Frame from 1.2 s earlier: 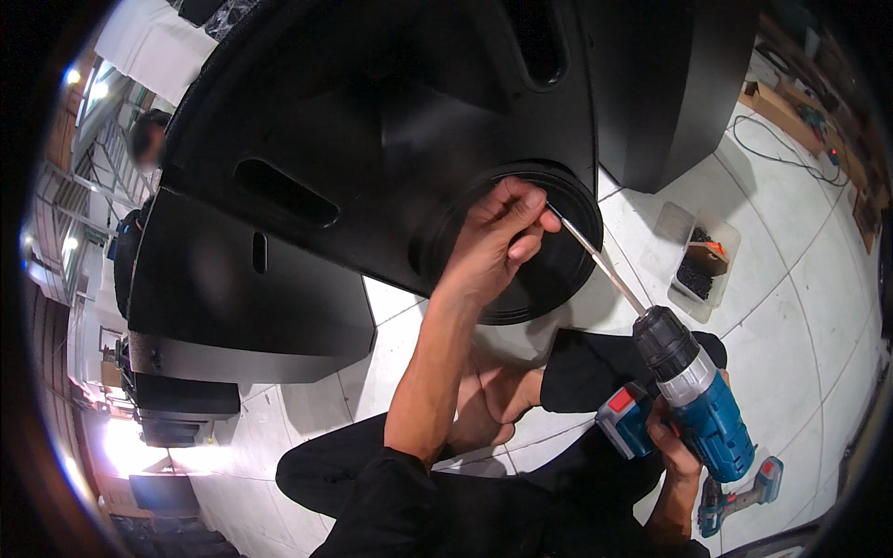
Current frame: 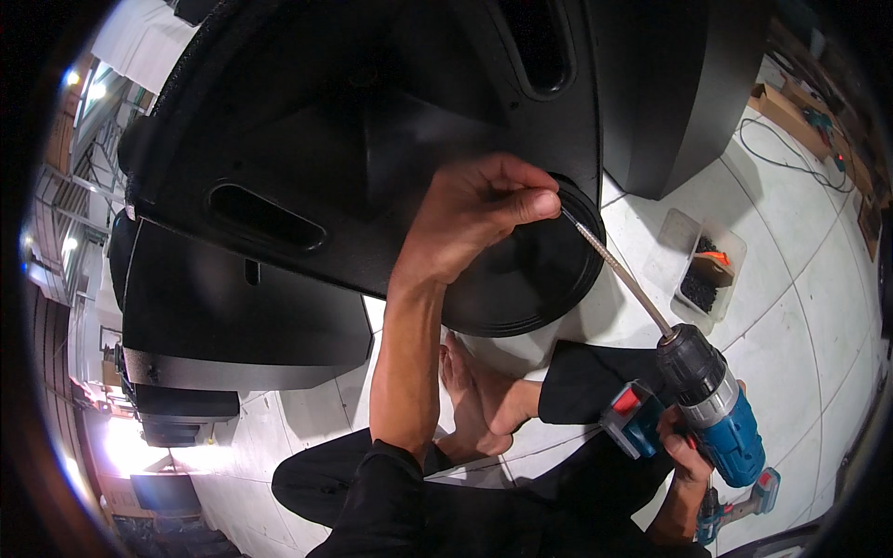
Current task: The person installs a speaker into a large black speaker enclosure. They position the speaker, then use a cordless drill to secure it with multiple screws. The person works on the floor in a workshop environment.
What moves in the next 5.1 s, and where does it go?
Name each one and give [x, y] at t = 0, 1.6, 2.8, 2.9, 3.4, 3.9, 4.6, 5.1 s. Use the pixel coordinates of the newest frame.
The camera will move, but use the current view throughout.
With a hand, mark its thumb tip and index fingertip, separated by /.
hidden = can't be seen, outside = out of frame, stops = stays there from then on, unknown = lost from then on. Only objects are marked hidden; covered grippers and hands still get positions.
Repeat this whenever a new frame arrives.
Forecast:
blue cordless drill with long bit: [719, 416] [679, 419] [678, 381] [668, 377] [738, 408] [768, 391] [822, 366] [761, 385]
small black screw: [561, 208] [526, 127] [522, 107] [514, 108] hidden hidden hidden hidden
small black screw: hidden hidden hidden hidden hidden [538, 166] [563, 103] [532, 43]
left hand: [556, 201]/[550, 191] [506, 139]/[541, 119] [578, 365]/[586, 359] [578, 360]/[585, 359] [522, 241]/[551, 229] [493, 188]/[512, 174] [488, 63]/[526, 67] [487, 24]/[532, 11]
right hand: [679, 437]/[695, 394] [642, 416]/[699, 376] [659, 390]/[701, 335] [672, 377]/[702, 336] [683, 442]/[748, 374] [706, 435]/[760, 353] [751, 389]/[804, 321] [715, 387]/[788, 341]

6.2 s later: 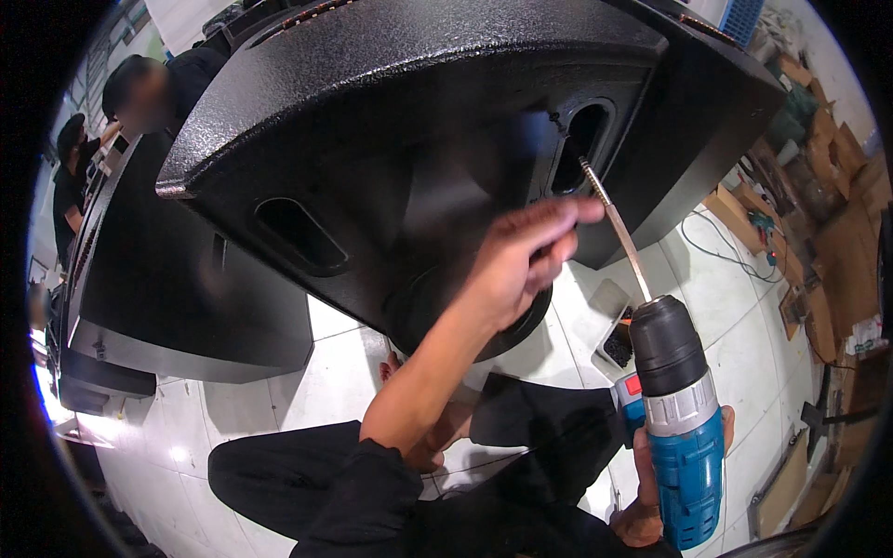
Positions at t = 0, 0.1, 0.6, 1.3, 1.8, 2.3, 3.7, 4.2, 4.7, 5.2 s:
blue cordless drill with long bit: [685, 446] [685, 444] [683, 425] [669, 415] [700, 446] [702, 439] [695, 437] [709, 432] [703, 417] [676, 404]
small black screw: hidden hidden hidden hidden [528, 172] [522, 168] [537, 100] [538, 94] [536, 91] [513, 92]
left hand: [565, 216]/[590, 216] [572, 282]/[589, 293] [540, 409]/[548, 404] [547, 357]/[555, 353] [499, 153]/[530, 187] [497, 145]/[529, 177] [515, 116]/[546, 119] [541, 394]/[547, 397] [538, 415]/[546, 412] [549, 371]/[550, 371]
right hand: [653, 425]/[723, 403] [656, 425]/[725, 404] [643, 426]/[717, 393] [658, 413]/[701, 385] [636, 448]/[715, 411] [635, 449]/[715, 396] [657, 423]/[733, 398] [668, 427]/[744, 397] [661, 418]/[736, 373] [658, 426]/[710, 380]

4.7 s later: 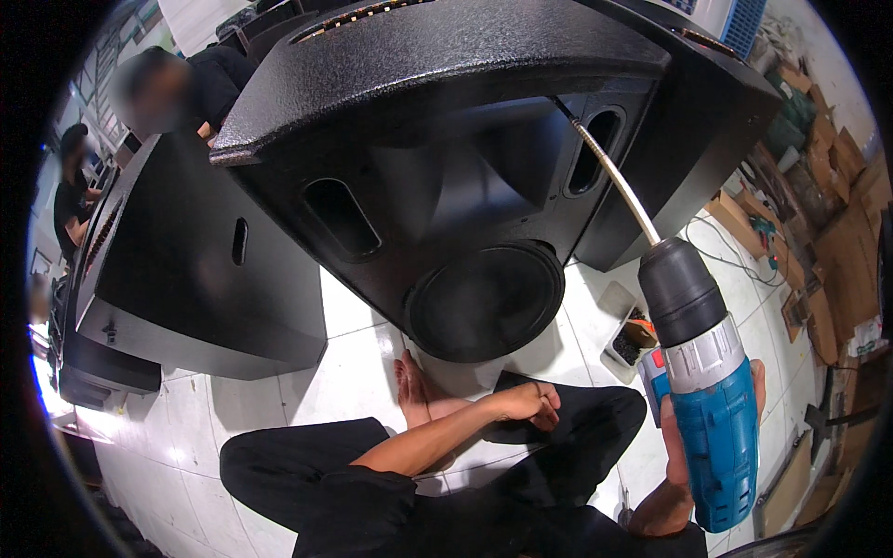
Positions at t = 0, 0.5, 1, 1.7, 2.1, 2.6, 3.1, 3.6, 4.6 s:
blue cordless drill with long bit: [712, 402] [688, 376] [684, 447] [648, 458] [587, 501] [587, 505] [567, 519] [571, 523] [692, 490]
small black screw: hidden [531, 347] [482, 185] [457, 193] [461, 164] [466, 155] [422, 147] [430, 143] hidden
left hand: [549, 412]/[557, 409] [561, 365]/[562, 366] [437, 178]/[481, 175] [382, 192]/[427, 178] [377, 195]/[408, 167] [372, 191]/[414, 164] [415, 291]/[452, 291] [385, 291]/[410, 301] [610, 358]/[608, 353]
right hand: [671, 404]/[740, 359] [673, 400]/[718, 351] [637, 446]/[708, 407] [575, 464]/[654, 425] [554, 475]/[637, 462] [560, 471]/[618, 478] [539, 480]/[583, 488] [540, 482]/[569, 486] [667, 495]/[674, 472]

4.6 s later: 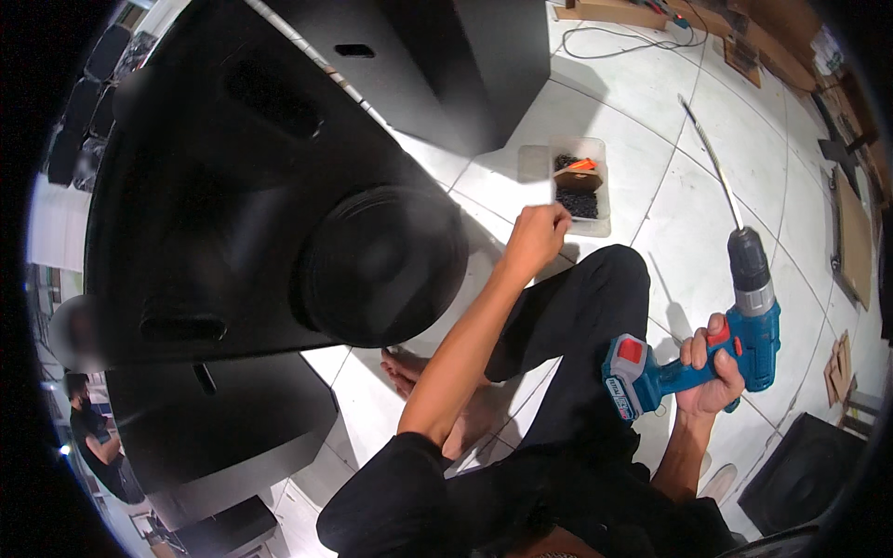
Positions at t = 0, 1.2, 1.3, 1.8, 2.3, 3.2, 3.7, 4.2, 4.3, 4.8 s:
blue cordless drill with long bit: [751, 332] [674, 326] [664, 329] [652, 376] [623, 389] [595, 410] [619, 428] [626, 423] [622, 418] [479, 440]
small black screw: hidden [410, 195] [391, 205] [342, 276] [258, 129] [239, 127] [167, 191] [173, 182] [175, 180] [157, 203]
left hand: [568, 224]/[564, 219] [354, 219]/[377, 212] [311, 246]/[338, 240] [232, 369]/[235, 353] [151, 269]/[149, 222] [141, 273]/[138, 226] [199, 320]/[149, 335] [212, 318]/[152, 332] stops
right hand: [720, 355]/[717, 318] [625, 377]/[642, 292] [615, 386]/[635, 292] [580, 429]/[624, 310] [553, 380]/[632, 330] [534, 404]/[627, 362] [543, 420]/[659, 356] [550, 412]/[652, 336] [552, 408]/[650, 329] [463, 469]/[470, 387]

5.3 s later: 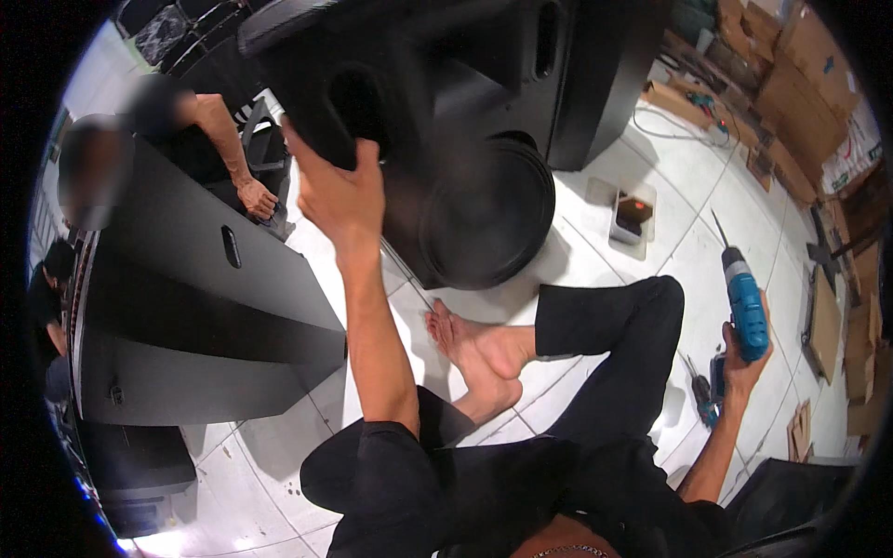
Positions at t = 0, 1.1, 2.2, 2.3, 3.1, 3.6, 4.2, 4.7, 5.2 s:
blue cordless drill with long bit: [744, 300] [683, 292] stops
round black speaker driver: [487, 212] [487, 212] [517, 251] [516, 251] [511, 228] [506, 246] [510, 244] [490, 236] [501, 228]
flat wooden strip: hidden hidden hidden hidden [451, 187] hidden hidden [630, 154] [688, 267]
left hand: [357, 143]/[276, 118] [447, 210]/[425, 192] [524, 274]/[507, 264] [527, 266]/[508, 258] [497, 239]/[478, 243] [424, 220]/[410, 222] [409, 224]/[401, 217] [625, 181]/[599, 162] [659, 271]/[646, 270]
right hand: [724, 328]/[752, 295] [600, 237]/[591, 233] [544, 260]/[522, 265] [543, 262]/[521, 267] [574, 225]/[553, 227] [571, 206]/[553, 210] [556, 211]/[540, 213] [533, 202]/[518, 206] [536, 194]/[512, 207]

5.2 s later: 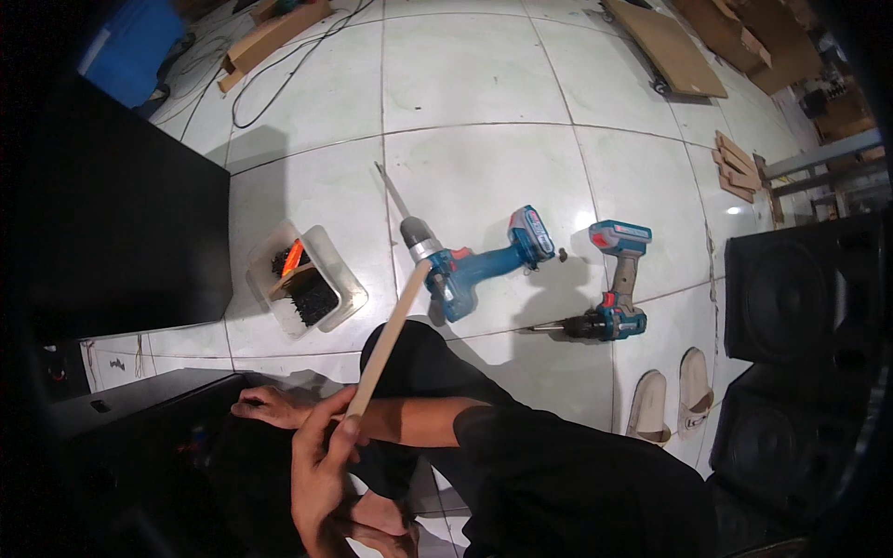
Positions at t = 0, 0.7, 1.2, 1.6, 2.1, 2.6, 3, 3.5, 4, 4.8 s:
round black speaker driver: [258, 467] [267, 486] [270, 477] [278, 466] [275, 459] [258, 467] [234, 465] [218, 458] [240, 410] [228, 448]
flat wooden strip: [386, 342] [745, 218] hidden hidden hidden hidden hidden hidden hidden hidden
left hand: [355, 420]/[354, 397] [539, 405]/[521, 356] [236, 546]/[224, 545] [269, 541]/[275, 530] [266, 526]/[272, 531] [248, 532]/[246, 545] [213, 528]/[218, 539] [202, 525]/[207, 535] [179, 544]/[194, 548] [259, 517]/[258, 515]
right hand: [233, 410]/[244, 412] [238, 417]/[249, 418] [261, 408]/[257, 408] [278, 376]/[276, 376] [278, 373]/[290, 382] [300, 426]/[283, 402] [274, 419]/[264, 407] [249, 401]/[248, 400] [253, 389]/[253, 386] [246, 382]/[232, 374]

